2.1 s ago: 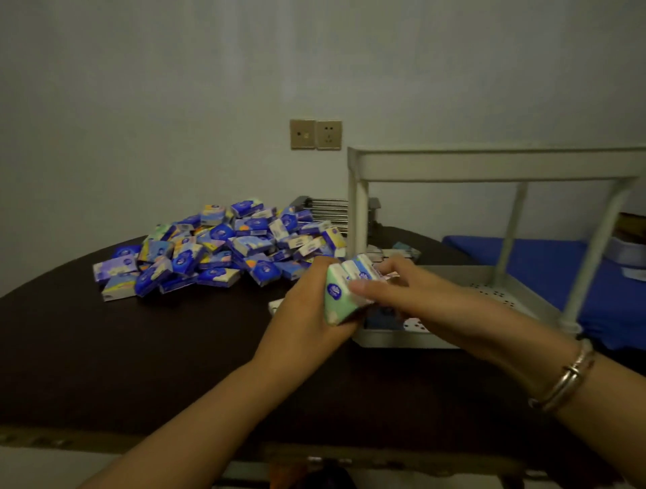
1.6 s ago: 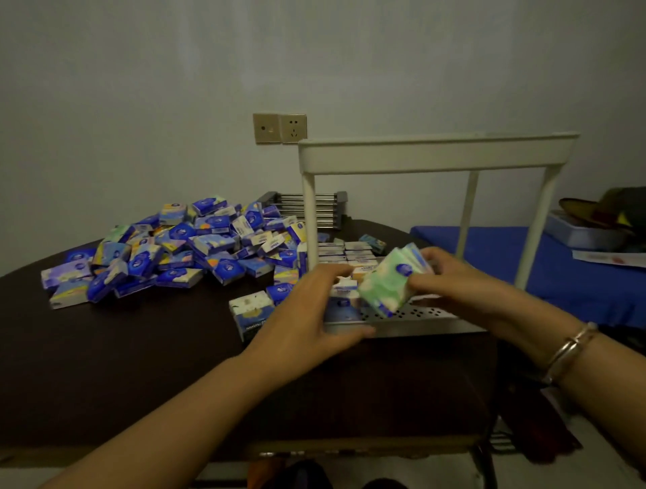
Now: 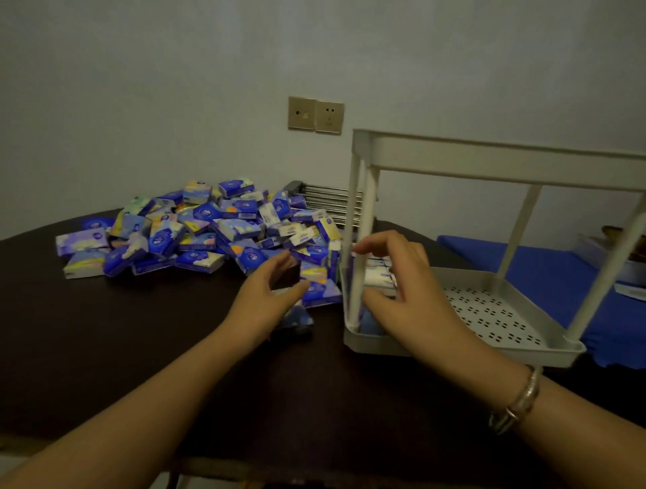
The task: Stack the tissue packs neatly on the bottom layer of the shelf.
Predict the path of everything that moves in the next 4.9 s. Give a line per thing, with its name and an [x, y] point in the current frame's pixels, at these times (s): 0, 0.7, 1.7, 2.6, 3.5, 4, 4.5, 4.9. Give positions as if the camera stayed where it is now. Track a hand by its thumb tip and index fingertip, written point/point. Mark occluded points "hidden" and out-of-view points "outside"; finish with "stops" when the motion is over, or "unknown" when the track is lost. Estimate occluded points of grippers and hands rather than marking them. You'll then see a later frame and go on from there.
blue and yellow tissue pack stack: hidden hidden [136, 271] [145, 273] [439, 275] [473, 271] [436, 263] [435, 265]
left hand: [309, 283]/[291, 247] [130, 263]/[116, 247] [155, 246]/[155, 248] [166, 247]/[161, 246] [393, 230]/[382, 240] [421, 270]/[432, 251] [406, 263]/[396, 246] [405, 265]/[394, 246]
right hand: [359, 289]/[350, 250] [192, 259]/[188, 232] [225, 267]/[235, 248] [218, 256]/[210, 238] [391, 297]/[437, 248] [453, 285]/[466, 260] [414, 279]/[440, 245] [413, 289]/[432, 252]

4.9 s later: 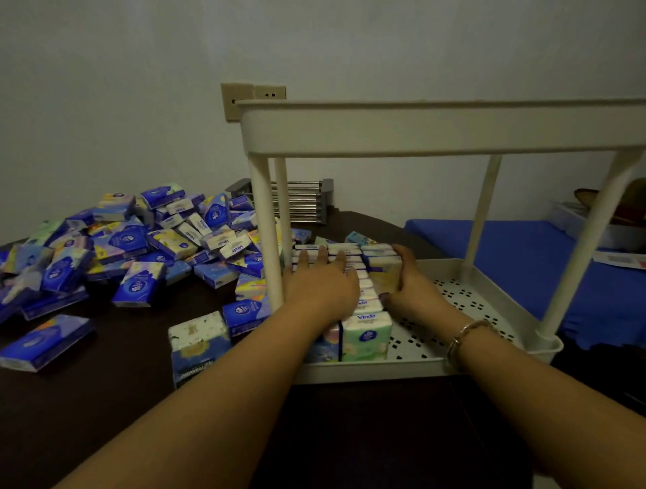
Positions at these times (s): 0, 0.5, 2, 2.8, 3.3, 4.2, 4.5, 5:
blue and yellow tissue pack stack: [383, 266] [374, 255] stops
dark blue and pastel tissue pack stack: hidden hidden outside outside outside [423, 274] [427, 281] [393, 289]
left hand: [352, 268]/[341, 245] [366, 257]/[361, 230] outside/[25, 295] outside [0, 300]/outside [332, 294]/[347, 281] [396, 323]/[373, 267] [360, 339]/[360, 266]
right hand: [370, 291]/[388, 245] [389, 285]/[392, 282] [81, 321]/[125, 265] [45, 264]/[56, 271] [41, 317]/outside [404, 288]/[440, 225] [415, 299]/[422, 251] [383, 319]/[403, 259]

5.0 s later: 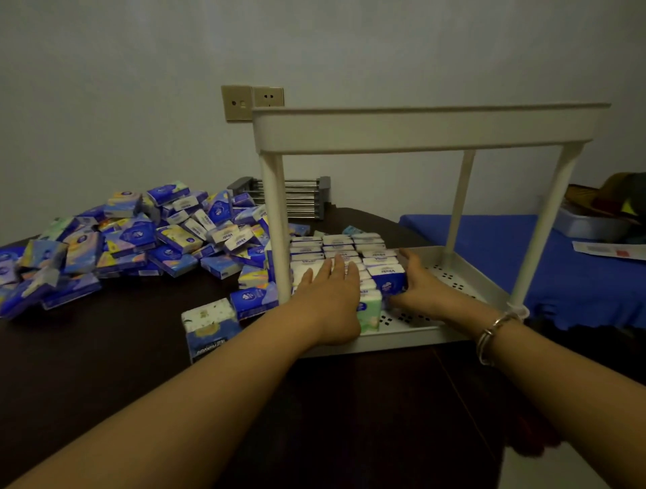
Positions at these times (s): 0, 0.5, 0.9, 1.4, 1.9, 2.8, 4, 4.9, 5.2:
tissue pack stack with dark blue front: hidden hidden hidden hidden hidden [103, 288] [395, 257] [397, 302] [403, 303]
left hand: [357, 319]/[356, 255] [360, 318]/[360, 251] [308, 291]/[323, 281] [125, 288]/[135, 277] [124, 280]/[125, 268] [92, 258]/[103, 257] [317, 248]/[343, 258] [349, 323]/[363, 261] [349, 322]/[364, 255]
right hand: [377, 303]/[396, 249] [378, 293]/[393, 260] [354, 276]/[340, 249] [191, 279]/[186, 250] [212, 239]/[214, 228] [229, 270]/[245, 243] [381, 279]/[397, 215] [389, 311]/[395, 265] [398, 301]/[402, 244]

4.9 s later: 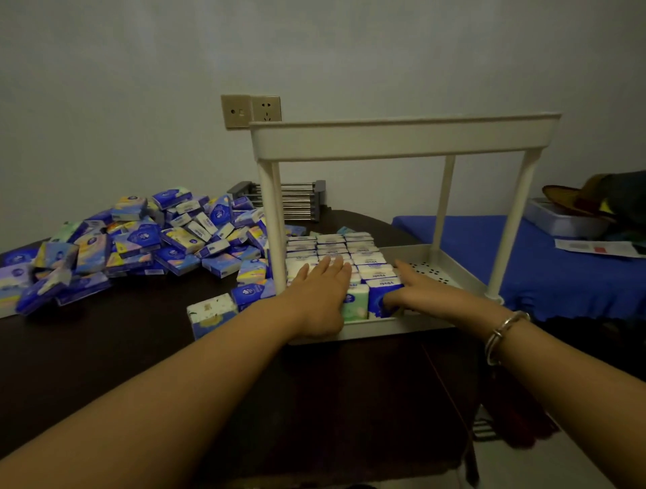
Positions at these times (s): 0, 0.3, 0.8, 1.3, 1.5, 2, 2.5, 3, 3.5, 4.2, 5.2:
pastel blue tissue pack stack: hidden hidden hidden [204, 264] [211, 264] [137, 301] [139, 297] [129, 293] [118, 295] [229, 281] [406, 229]
left hand: [339, 312]/[352, 257] [339, 310]/[353, 250] [181, 292]/[204, 279] [123, 292]/[127, 274] [122, 289]/[121, 271] [121, 277]/[118, 269] [111, 286]/[116, 276] [110, 272]/[112, 268] [107, 272]/[96, 269] [209, 230]/[260, 251] [397, 237]/[394, 195]
right hand: [376, 302]/[383, 261] [383, 292]/[387, 240] [239, 297]/[218, 288] [204, 271]/[216, 247] [211, 273]/[227, 246] [136, 280]/[136, 275] [204, 272]/[227, 251] [170, 254]/[173, 245] [162, 270]/[173, 255] [219, 331]/[199, 238] [407, 241]/[413, 209]

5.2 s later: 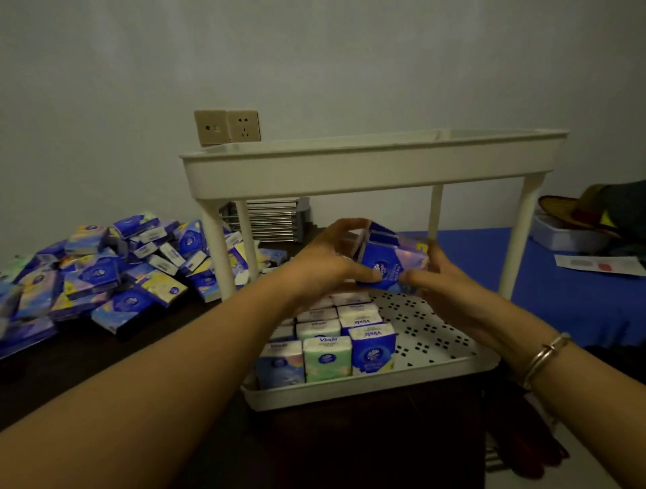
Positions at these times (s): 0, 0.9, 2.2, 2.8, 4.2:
pastel blue tissue pack stack: [392, 262] [378, 279] [373, 272] stops
light blue and yellow tissue pack stack: hidden hidden [71, 317] [94, 320] [1, 349]
left hand: [380, 277]/[375, 225] [349, 279]/[344, 260] [61, 347]/[76, 335] [19, 332]/[34, 328] outside/[35, 318]
right hand: [393, 277]/[399, 237] [374, 302]/[374, 285] [99, 333]/[81, 316] [97, 334]/[111, 297] outside/[2, 322]

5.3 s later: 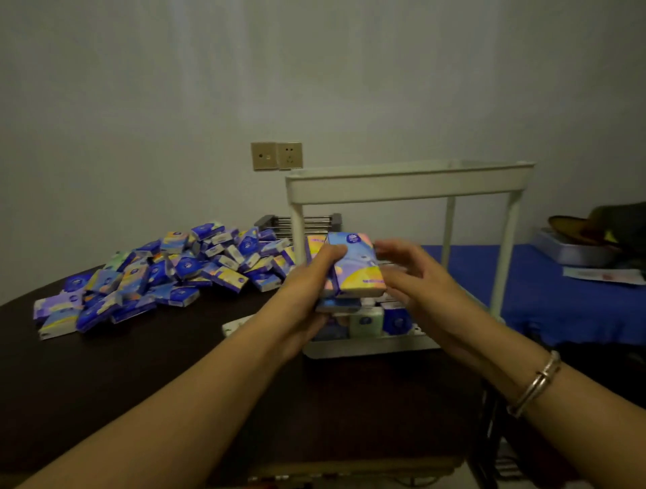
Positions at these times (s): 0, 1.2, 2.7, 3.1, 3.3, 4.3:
light blue and yellow tissue pack stack: [348, 269] [413, 288] hidden hidden hidden hidden
blue and purple tissue pack bunch: [99, 313] [99, 313] [99, 313] [111, 306] [105, 300] [91, 313]
left hand: [347, 252]/[362, 258] [395, 283]/[386, 264] [126, 317]/[123, 293] [120, 309]/[103, 289] [120, 281]/[116, 285] [82, 281]/[97, 292]
right hand: [372, 271]/[370, 248] [416, 312]/[410, 304] [183, 303]/[176, 294] [170, 307]/[170, 288] [155, 281]/[165, 272] [134, 306]/[147, 295]

